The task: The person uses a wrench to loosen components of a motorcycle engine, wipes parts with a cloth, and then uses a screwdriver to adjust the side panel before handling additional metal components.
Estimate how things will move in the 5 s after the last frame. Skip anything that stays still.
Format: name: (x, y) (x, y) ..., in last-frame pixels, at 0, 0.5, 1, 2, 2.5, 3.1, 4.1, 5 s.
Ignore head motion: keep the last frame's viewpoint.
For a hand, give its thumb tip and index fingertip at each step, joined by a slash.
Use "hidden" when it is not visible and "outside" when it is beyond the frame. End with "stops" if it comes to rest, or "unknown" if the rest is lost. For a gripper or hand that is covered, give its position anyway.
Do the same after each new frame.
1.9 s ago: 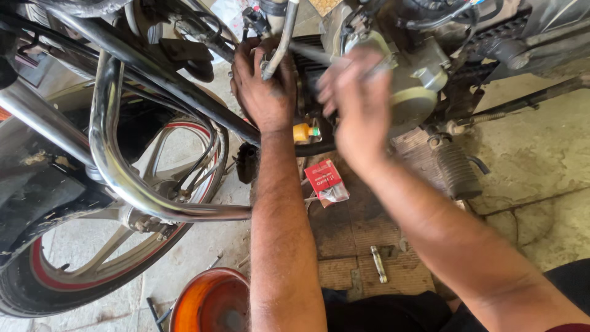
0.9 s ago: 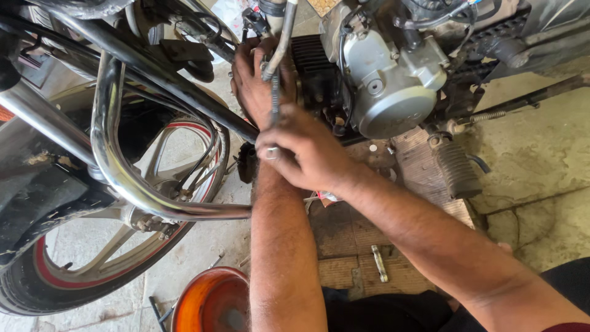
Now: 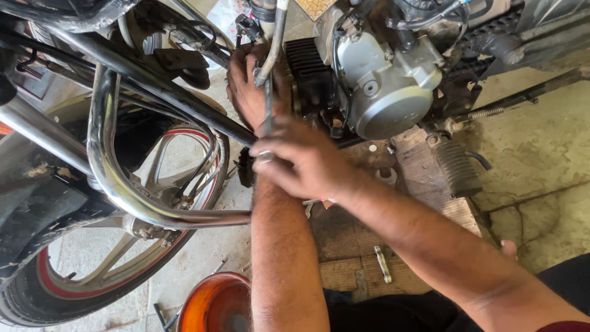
long steel socket wrench: (269, 106) (287, 88) (287, 85) (290, 86) (314, 62) (330, 49) (277, 90) (324, 61)
left hand: (272, 61)/(262, 49) (271, 63)/(262, 47) (268, 66)/(262, 51) (272, 67)/(261, 50) (273, 62)/(257, 52) (275, 62)/(260, 52) (269, 60)/(249, 51) (276, 59)/(258, 50)
right hand: (264, 157)/(270, 152) (287, 131)/(287, 132) (291, 127)/(290, 133) (301, 117)/(299, 117) (344, 75)/(341, 70) (362, 53)/(354, 47) (268, 152)/(273, 141) (357, 57)/(345, 58)

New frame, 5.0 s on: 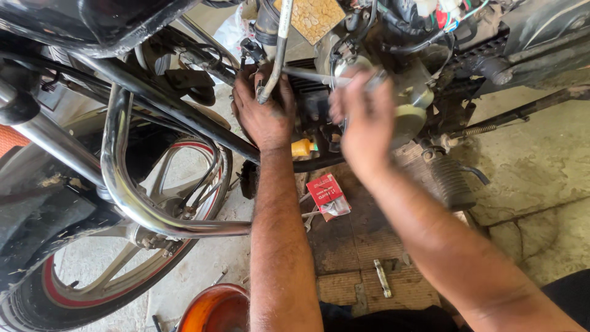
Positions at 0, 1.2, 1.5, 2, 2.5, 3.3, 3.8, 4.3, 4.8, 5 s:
long steel socket wrench: (327, 79) (272, 119) (328, 78) (329, 76) (322, 81) (313, 88) (324, 79) (326, 79) (326, 77) (281, 109)
left hand: (281, 77)/(264, 68) (273, 74)/(250, 69) (278, 77)/(265, 70) stops
right hand: (358, 76)/(347, 77) (265, 181)/(262, 167) (356, 74)/(348, 75) (359, 75)/(349, 80) (352, 82)/(343, 81) (324, 105)/(321, 106) (358, 83)/(347, 84) (355, 92)/(347, 95) (358, 79)/(347, 80) (271, 164)/(277, 154)

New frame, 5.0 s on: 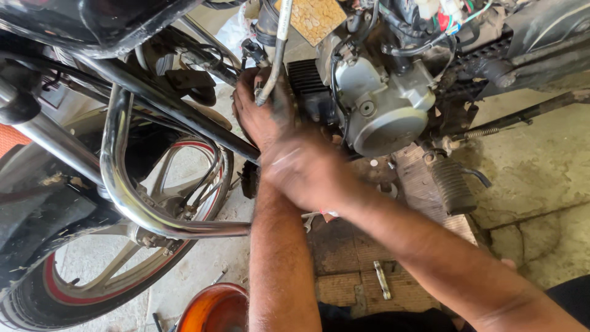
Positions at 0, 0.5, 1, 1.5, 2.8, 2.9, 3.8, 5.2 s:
long steel socket wrench: (282, 113) (279, 116) (277, 118) (285, 116) (326, 82) (288, 109) (328, 82) (330, 75)
right hand: (272, 168)/(278, 158) (269, 188)/(272, 177) (269, 179)/(270, 168) (308, 129)/(306, 132) (356, 83)/(341, 92) (305, 128)/(301, 133) (356, 85)/(348, 79) (357, 83)/(347, 82)

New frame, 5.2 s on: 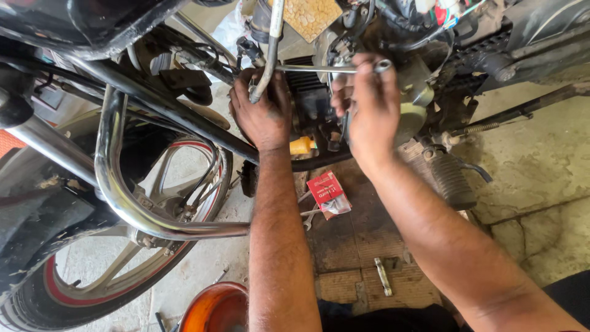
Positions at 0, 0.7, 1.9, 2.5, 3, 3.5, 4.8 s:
long steel socket wrench: (330, 69) (271, 125) (317, 83) (329, 75) (326, 77) (329, 79) (278, 116)
right hand: (358, 78)/(348, 77) (284, 145)/(287, 140) (346, 92)/(335, 94) (356, 80)/(347, 78) (357, 78)/(346, 80) (359, 85)/(348, 85) (268, 164)/(269, 161)

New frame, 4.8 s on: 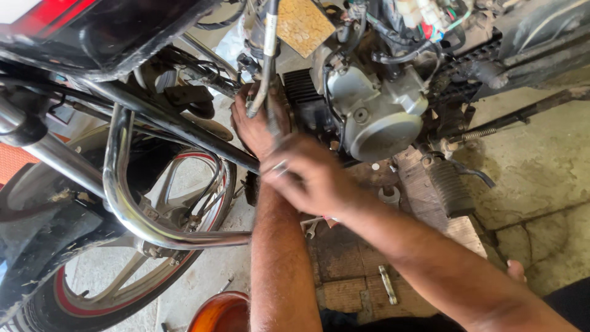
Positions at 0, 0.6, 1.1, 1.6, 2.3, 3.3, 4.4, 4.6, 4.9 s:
long steel socket wrench: (275, 127) (297, 104) (294, 109) (294, 109) (320, 97) (316, 95) (297, 110) (282, 119) (269, 128)
right hand: (266, 174)/(267, 171) (308, 134)/(308, 133) (299, 142)/(294, 140) (307, 137)/(307, 155) (347, 99)/(337, 100) (382, 72)/(355, 102) (308, 134)/(316, 148) (257, 168)/(278, 181) (224, 179)/(252, 183)

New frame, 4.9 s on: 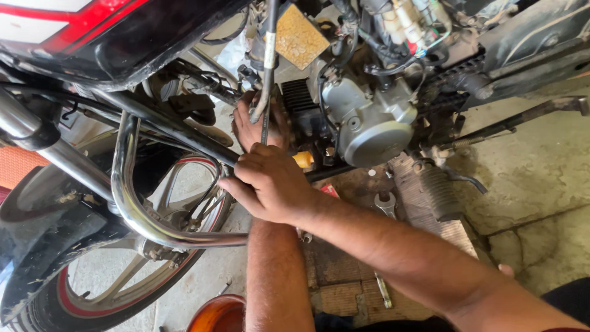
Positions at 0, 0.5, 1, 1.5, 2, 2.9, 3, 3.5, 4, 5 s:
long steel socket wrench: (265, 132) (318, 94) (312, 97) (302, 105) (292, 114) (309, 112) (318, 145) (359, 238) (351, 260) (351, 260)
left hand: (272, 104)/(263, 95) (274, 101)/(261, 92) (274, 102)/(262, 95) (273, 103)/(261, 94) (274, 104)/(261, 95) (267, 102)/(243, 95) (267, 103)/(239, 97) (262, 102)/(236, 96) (256, 109)/(236, 100) (226, 112)/(216, 104)
right hand: (223, 178)/(248, 182) (362, 63)/(365, 92) (372, 80)/(367, 96) (345, 109)/(363, 114) (316, 136)/(344, 140) (336, 133)/(314, 109) (344, 166)/(326, 139) (374, 256)/(362, 241) (310, 151)/(309, 139) (291, 86)/(276, 46)

